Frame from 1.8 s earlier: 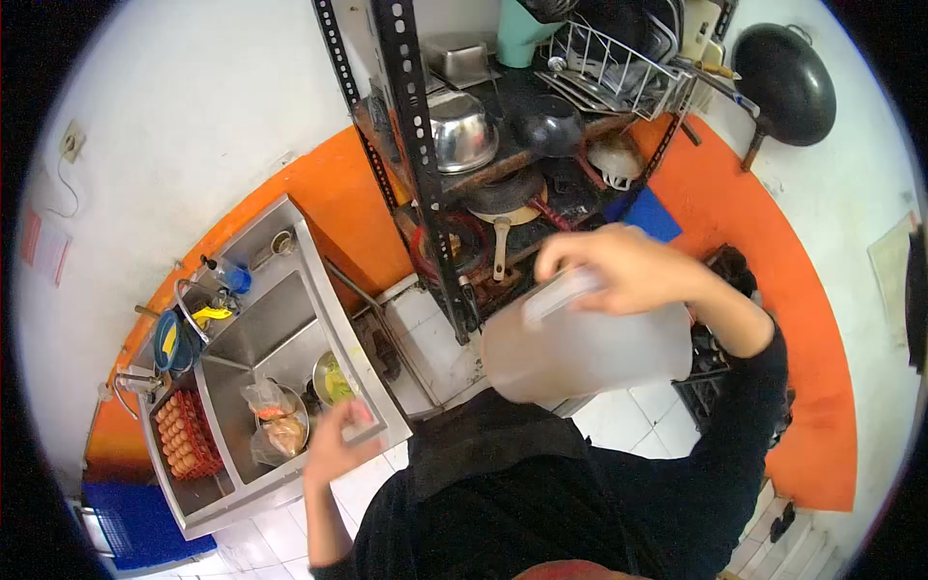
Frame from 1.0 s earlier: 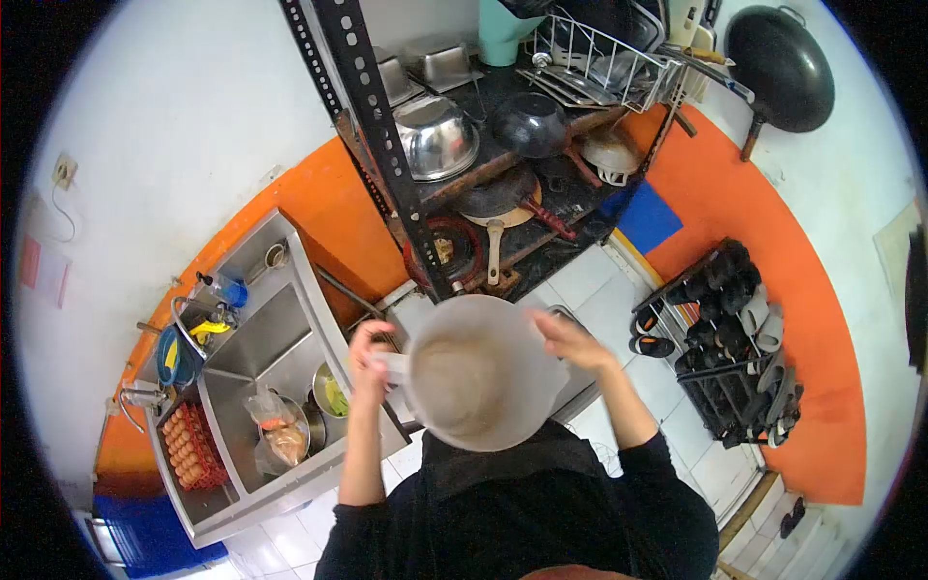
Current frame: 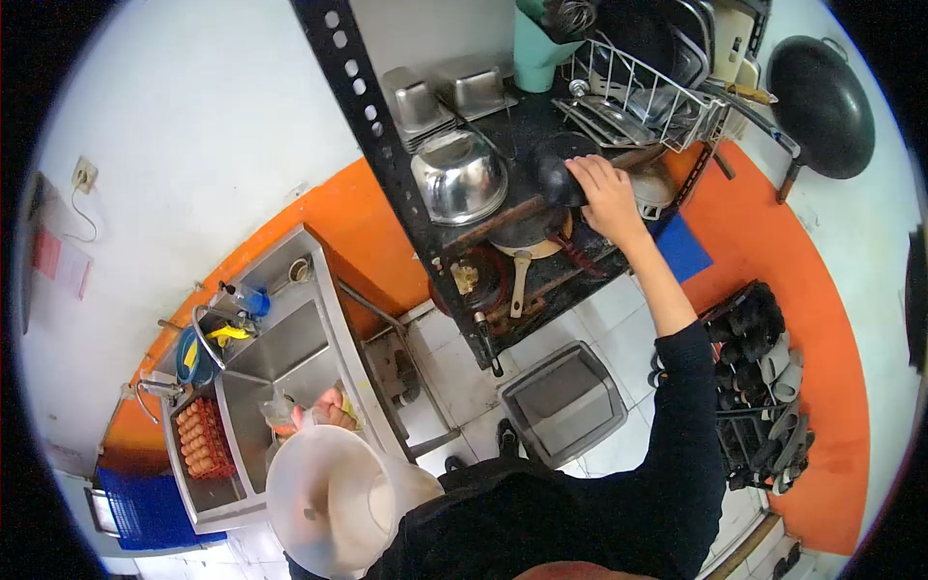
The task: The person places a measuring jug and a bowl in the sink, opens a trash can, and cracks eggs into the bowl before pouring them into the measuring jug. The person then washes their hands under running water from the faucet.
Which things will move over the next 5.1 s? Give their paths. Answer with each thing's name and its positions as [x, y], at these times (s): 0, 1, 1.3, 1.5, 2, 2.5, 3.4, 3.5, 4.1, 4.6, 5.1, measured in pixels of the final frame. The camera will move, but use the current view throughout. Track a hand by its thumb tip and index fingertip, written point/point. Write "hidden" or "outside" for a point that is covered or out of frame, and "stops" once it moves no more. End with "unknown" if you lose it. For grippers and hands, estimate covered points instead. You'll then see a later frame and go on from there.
translucent plastic measuring jug: [342, 500] outside outside [177, 495] [237, 457] [223, 461] [233, 471] stops
black bowl: [566, 167] [244, 516] [259, 441] [251, 422] [248, 439] [244, 501] [332, 540] [343, 530] [357, 540] outside outside
dark plastic trash can: hidden hidden hidden hidden hidden hidden [508, 445] [508, 445] [556, 410] [507, 491] [411, 551]
gray swing-top trash can lid: [563, 403] [563, 403] [563, 403] [563, 403] [563, 403] [563, 403] [563, 403] [563, 403] [560, 404] [508, 489] [409, 550]
left hand: [307, 400]/[353, 404] outside outside [161, 536]/[166, 530] [230, 485]/[236, 489] [213, 485]/[212, 476] [309, 524]/[313, 514] [318, 519]/[321, 507] [336, 531]/[334, 518] outside/[301, 569] outside
right hand: [590, 198]/[572, 162] [258, 552]/[245, 526] [253, 468]/[259, 456] [244, 448]/[250, 438] [234, 461]/[244, 448] [231, 517]/[244, 508] [412, 519]/[411, 507] [511, 469]/[512, 463] [569, 468]/[549, 456] [477, 529]/[465, 507] [389, 570]/[374, 560]

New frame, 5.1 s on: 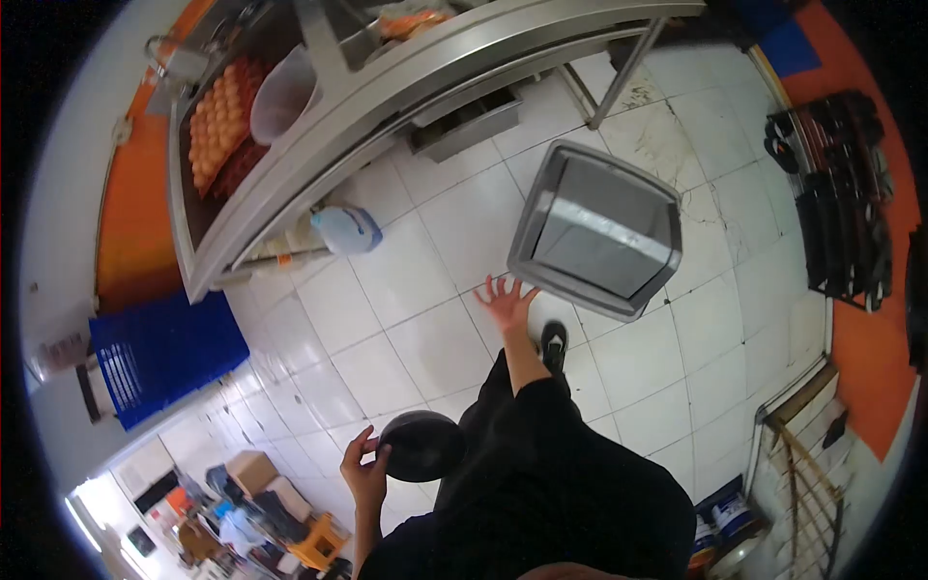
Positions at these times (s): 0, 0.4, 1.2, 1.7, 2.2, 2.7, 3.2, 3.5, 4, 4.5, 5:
black bowl: [420, 445] [440, 489] [390, 452] [422, 465] [441, 440] [465, 405] [486, 411] [415, 453] [326, 382] [204, 239] [173, 268]
dark plastic trash can: [594, 235] [505, 277] [477, 229] stops
gray swing-top trash can lid: [596, 229] [503, 277] [448, 234] [459, 232] [534, 209] [669, 196] [620, 174] stops
left hand: [387, 448]/[371, 428] [411, 493]/[396, 479] [367, 463]/[348, 449] [395, 482]/[376, 472] [408, 459]/[385, 445] [444, 431]/[419, 421] [478, 437]/[459, 435] [405, 481]/[381, 470] [401, 510]/[375, 474] [320, 411]/[302, 396] [158, 294]/[179, 272]
right hand: [542, 287]/[516, 271] [514, 358]/[493, 347] [449, 308]/[455, 294] [465, 246]/[454, 227] [622, 216]/[605, 177] [681, 204]/[677, 185] [642, 226]/[630, 211] [447, 430]/[425, 381] [320, 388]/[340, 337] [191, 204]/[214, 208] [153, 208]/[167, 201]

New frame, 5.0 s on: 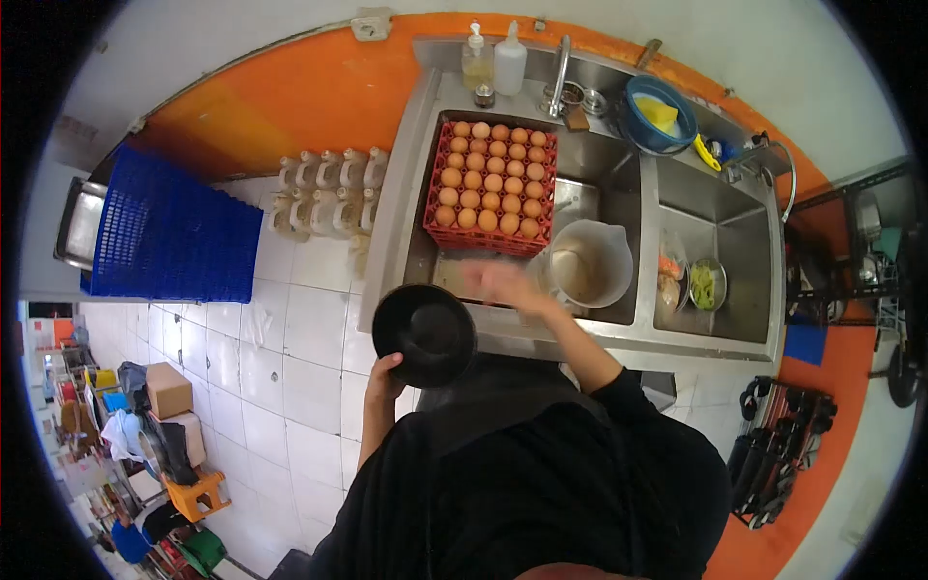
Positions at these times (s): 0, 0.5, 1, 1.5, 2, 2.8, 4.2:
translucent plastic measuring jug: [587, 265] [587, 265] [587, 265] [588, 265] [583, 272] [593, 198] [594, 203]
black bowl: [423, 335] [362, 295] [366, 225] [305, 286] [308, 293] [332, 287] [476, 279]
brown egg: [529, 228] [533, 224] [522, 286] [557, 268] [547, 266] [590, 225] [613, 310]
left hand: [396, 356]/[411, 331] [305, 299]/[352, 271] [303, 225]/[354, 200] [259, 298]/[289, 271] [264, 307]/[294, 283] [285, 299]/[318, 275] [439, 275]/[463, 265]
right hand: [478, 286]/[467, 266] [537, 232]/[540, 215] [504, 298]/[522, 295] [548, 273]/[558, 269] [540, 264]/[549, 262] [585, 232]/[585, 232] [608, 310]/[614, 308]

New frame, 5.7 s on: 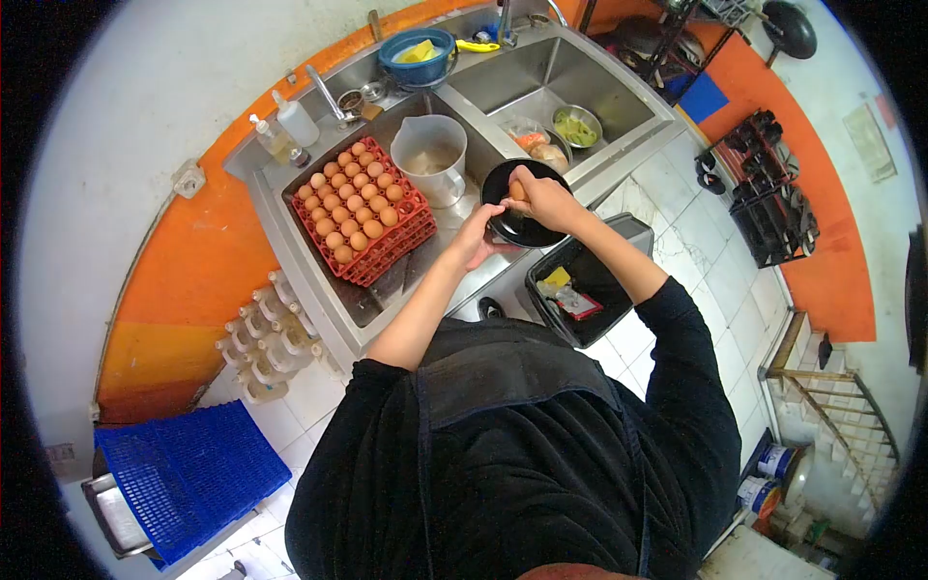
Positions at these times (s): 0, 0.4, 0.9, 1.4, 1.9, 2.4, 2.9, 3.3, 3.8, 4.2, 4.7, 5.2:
black bowl: [525, 204] [523, 212] [506, 211] [417, 160] [429, 123] [381, 128] [405, 150] [432, 165] [502, 172] [523, 187] [530, 192] [462, 174]
brown egg: [389, 216] [389, 216] [389, 216] [393, 212] [397, 208] [401, 204] [510, 199] [506, 166] [499, 158] [519, 163] [548, 170] [590, 226]
left hand: [498, 207]/[512, 205] [494, 212]/[511, 209] [477, 216]/[492, 214] [408, 178]/[406, 165] [416, 140]/[420, 109] [376, 150]/[373, 143] [399, 177]/[397, 167] [424, 190]/[416, 174] [485, 193]/[492, 189] [498, 197]/[500, 197] [512, 211]/[521, 202] [449, 197]/[441, 180]
right hand: [506, 202]/[517, 181] [510, 210]/[513, 180] [516, 184]/[519, 171] [589, 279]/[624, 260] [386, 217]/[389, 199] [400, 204]/[396, 195] [504, 200]/[510, 198] [490, 171]/[495, 167] [485, 178]/[494, 174] [512, 183]/[526, 171] [531, 174]/[546, 160] [582, 215]/[581, 220]

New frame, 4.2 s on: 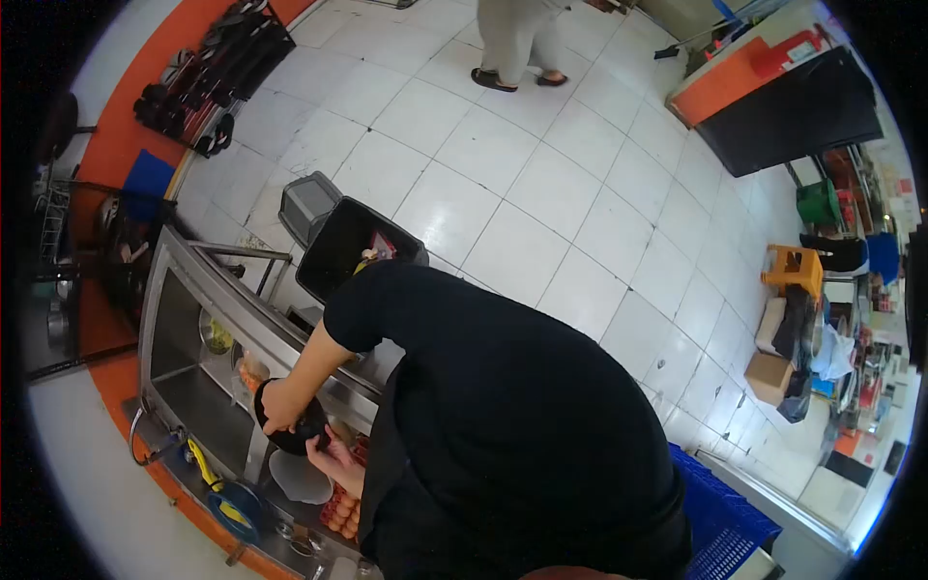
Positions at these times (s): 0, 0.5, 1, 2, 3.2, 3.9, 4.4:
black bowl: [290, 416] [291, 431] [309, 470] [302, 530] [321, 488] [300, 472] [295, 475]
brown egg: [264, 458] [254, 461] [275, 394] hidden hidden hidden hidden
brown egg: [390, 515] [390, 515] [390, 515] [380, 519] [295, 416] [291, 496] [292, 499]
left hand: [310, 436]/[309, 432] [314, 445]/[303, 431] [332, 478]/[323, 479] [317, 536]/[318, 541] [339, 497]/[337, 491] [316, 482]/[309, 479] [314, 485]/[305, 481]
right hand: [293, 434]/[276, 423] [277, 453]/[258, 435] [284, 363]/[289, 358] [387, 510]/[374, 516] [307, 414]/[308, 409] [307, 488]/[294, 486] [307, 495]/[287, 485]

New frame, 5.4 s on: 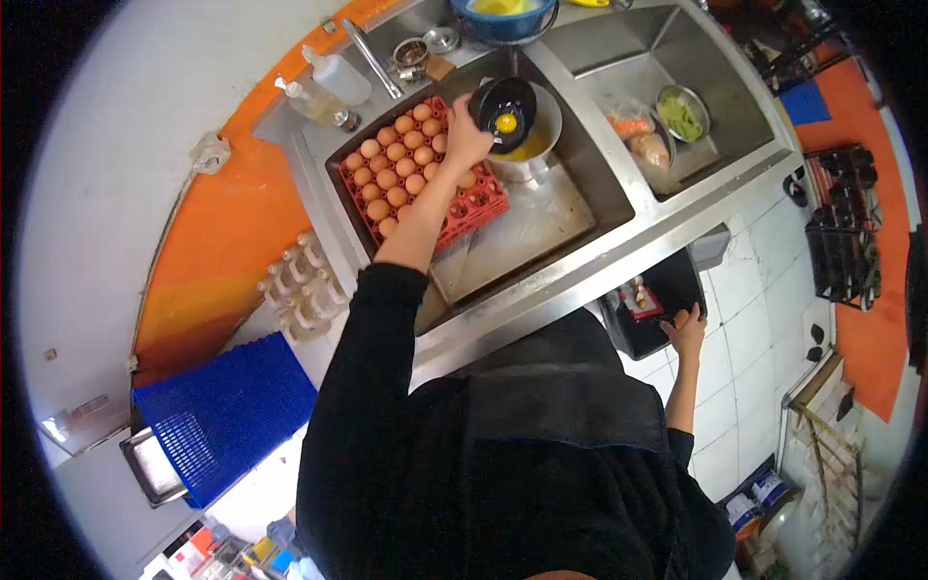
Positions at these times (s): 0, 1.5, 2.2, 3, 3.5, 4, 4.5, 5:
black bowl: [502, 113] [497, 176] [534, 162] [572, 175] [528, 138] [514, 106] [440, 129] [512, 117]
brown egg: hidden [611, 210] [614, 191] [572, 168] [700, 244] hidden hidden hidden
brown egg: [389, 228] [389, 228] [389, 228] [389, 228] [389, 228] [389, 228] [397, 243] [585, 209]
left hand: [486, 126]/[467, 93] [478, 185]/[482, 176] [518, 175]/[513, 164] [556, 191]/[550, 173] [510, 165]/[501, 135] [485, 125]/[504, 90] [424, 158]/[423, 139] [495, 145]/[495, 127]
right hand: [672, 313]/[690, 303] [596, 211]/[605, 214] [599, 181]/[604, 190] [561, 171]/[576, 146] [680, 238]/[687, 225] [515, 243]/[513, 223] [389, 250]/[397, 232] [579, 207]/[585, 200]

